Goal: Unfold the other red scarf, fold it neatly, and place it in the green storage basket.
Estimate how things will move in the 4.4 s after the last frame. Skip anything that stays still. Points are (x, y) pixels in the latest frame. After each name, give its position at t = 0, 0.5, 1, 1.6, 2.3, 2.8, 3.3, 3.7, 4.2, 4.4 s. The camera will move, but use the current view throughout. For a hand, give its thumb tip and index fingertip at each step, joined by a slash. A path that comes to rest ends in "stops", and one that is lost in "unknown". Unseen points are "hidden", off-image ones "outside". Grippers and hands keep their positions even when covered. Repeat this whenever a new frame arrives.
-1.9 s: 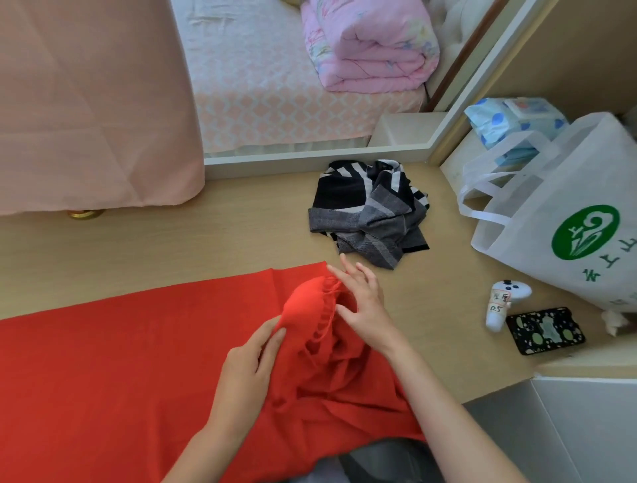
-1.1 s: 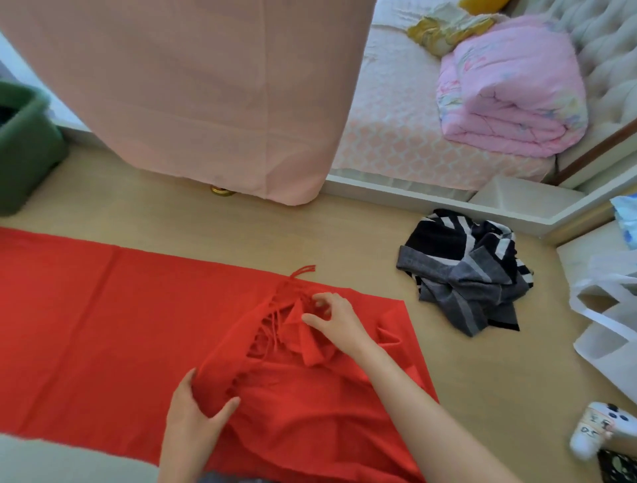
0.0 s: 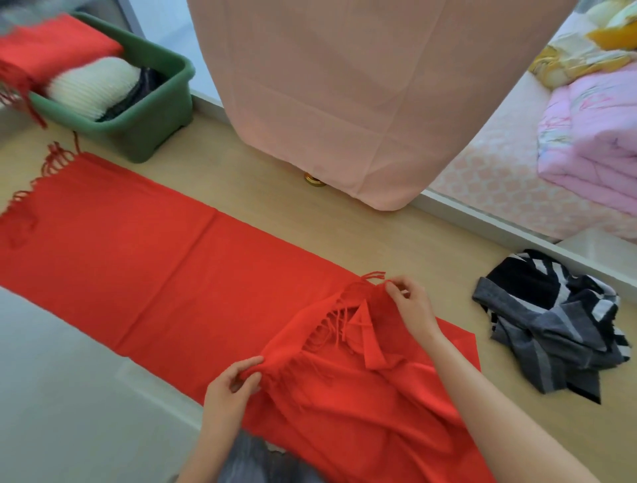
long red fringed scarf: (229, 304) (231, 307) (231, 312) (229, 307) (234, 310) (175, 285) (68, 249) (65, 242) (75, 238) (74, 240)
left hand: (258, 381)/(268, 359) (228, 368)/(230, 365) (226, 365)/(237, 368) (234, 370)/(240, 367) (227, 371)/(230, 367) (113, 345)/(122, 334) outside outside outside outside
right hand: (387, 286)/(384, 287) (336, 254)/(341, 258) (347, 249)/(343, 257) (338, 264)/(340, 266) (336, 268)/(338, 271) (241, 180)/(235, 178) (69, 133)/(57, 131) (62, 138)/(77, 142) (98, 146)/(104, 142) (94, 160)/(104, 149)

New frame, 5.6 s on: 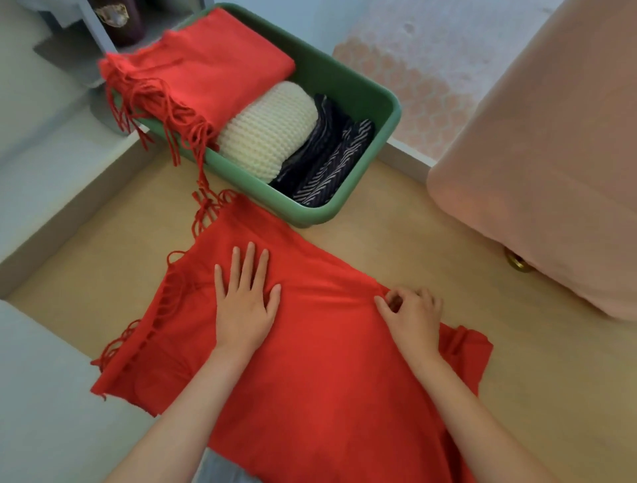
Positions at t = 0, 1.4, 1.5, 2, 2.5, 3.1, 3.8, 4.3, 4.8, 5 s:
long red fringed scarf: (304, 359) (311, 354) (314, 355) (297, 353) (343, 378) (355, 379) (331, 363) (315, 376) (341, 397) (351, 416)
left hand: (275, 284)/(262, 253) (369, 344)/(365, 308) (365, 343)/(364, 309) (366, 344)/(364, 310) stops
right hand: (377, 296)/(385, 305) (463, 366)/(457, 362) (392, 399)/(389, 368) (476, 375)/(483, 373) (633, 421)/(616, 428) outside/(555, 461) (501, 446)/(509, 436) outside outside outside

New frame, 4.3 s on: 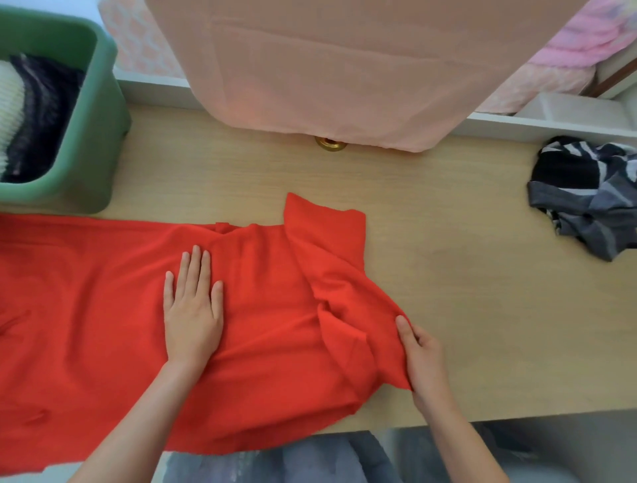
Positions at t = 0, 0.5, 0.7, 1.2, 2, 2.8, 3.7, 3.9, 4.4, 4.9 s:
long red fringed scarf: (164, 339) (221, 341) (219, 351) (194, 331) (209, 336) (222, 318) (224, 313) (224, 316) (224, 320) (227, 325)
left hand: (216, 281)/(201, 254) (218, 282)/(200, 253) (220, 281)/(200, 253) (178, 372)/(154, 336) (161, 372)/(154, 333) (223, 411)/(223, 390) (215, 361)/(212, 361) (227, 394)/(218, 375) (217, 421)/(225, 414) (218, 358)/(207, 318)
right hand: (395, 309)/(388, 336) (445, 377)/(438, 389) (428, 361)/(426, 361) (420, 330)/(419, 334) (334, 365)/(356, 327) (320, 397)/(324, 381) (303, 385)/(311, 368) (316, 365)/(319, 366) (321, 416)/(316, 402) (315, 383)/(341, 338)

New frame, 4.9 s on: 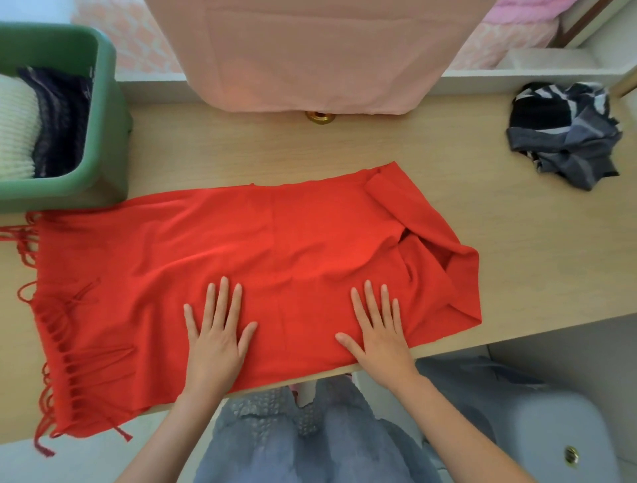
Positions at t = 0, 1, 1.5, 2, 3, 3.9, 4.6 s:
long red fringed scarf: (254, 289) (266, 297) (269, 289) (270, 287) (269, 293) (265, 289) (260, 285)
left hand: (252, 318)/(234, 288) (251, 246)/(234, 222) (253, 245)/(235, 220) (255, 246)/(236, 219) (256, 246)/(235, 219) (255, 246)/(234, 221) (331, 272)/(319, 243)
right hand: (341, 327)/(357, 287) (314, 185)/(313, 183) (321, 192)/(322, 183) (326, 174)/(336, 180) (414, 171)/(412, 184) (457, 214)/(459, 226) (525, 279)/(522, 266)

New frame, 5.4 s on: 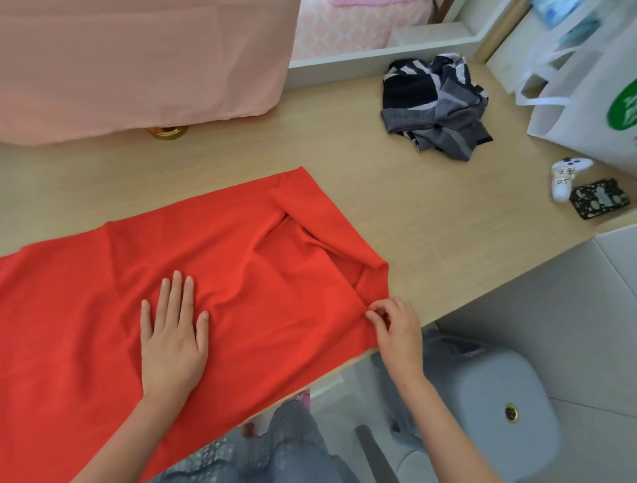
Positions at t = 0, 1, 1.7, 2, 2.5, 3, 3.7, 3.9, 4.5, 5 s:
long red fringed scarf: (129, 349) (131, 345) (134, 341) (134, 342) (172, 337) (178, 333) (179, 328) (182, 328) (204, 319) (202, 325)
left hand: (201, 312)/(182, 281) (201, 312)/(183, 280) (202, 312)/(186, 281) (202, 313)/(187, 279) (208, 225)/(210, 205) (224, 204)/(226, 193) (225, 195)/(223, 194) (211, 191)/(209, 181) (206, 239)/(184, 216) (212, 239)/(184, 211)
right hand: (366, 313)/(368, 313) (360, 209)/(361, 211) (345, 222)/(356, 219) (380, 201)/(385, 205) (348, 173)/(350, 162) (332, 174)/(333, 172) (325, 179)/(322, 173) (326, 178)/(321, 172) (351, 175)/(363, 171) (371, 163)/(377, 168)

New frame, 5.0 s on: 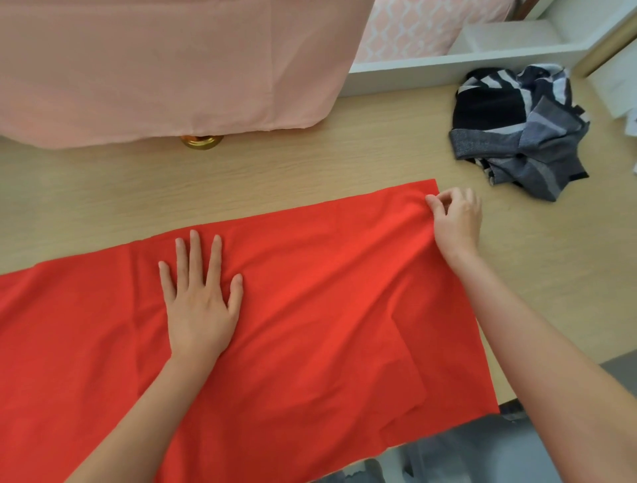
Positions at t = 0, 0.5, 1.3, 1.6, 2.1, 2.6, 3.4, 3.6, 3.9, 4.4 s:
long red fringed scarf: (214, 364) (169, 367) (172, 360) (180, 357) (185, 360) (207, 355) (207, 355) (207, 355) (207, 355) (224, 355)
left hand: (236, 274)/(208, 237) (246, 296)/(231, 257) (285, 408)/(271, 356) (340, 482)/(337, 450) (353, 475)/(346, 467) (327, 377)/(304, 332) (316, 334)/(285, 292) (315, 333)/(285, 291) (313, 333)/(283, 291) (340, 342)/(319, 301)
right hand: (431, 196)/(437, 201) (439, 359)/(451, 352) (500, 395)/(507, 394) (504, 416)/(495, 419) (532, 411)/(528, 416) (451, 340)/(473, 300) (451, 300)/(467, 263) (460, 300)/(470, 265) (520, 341)/(538, 313) (505, 309)/(515, 302)

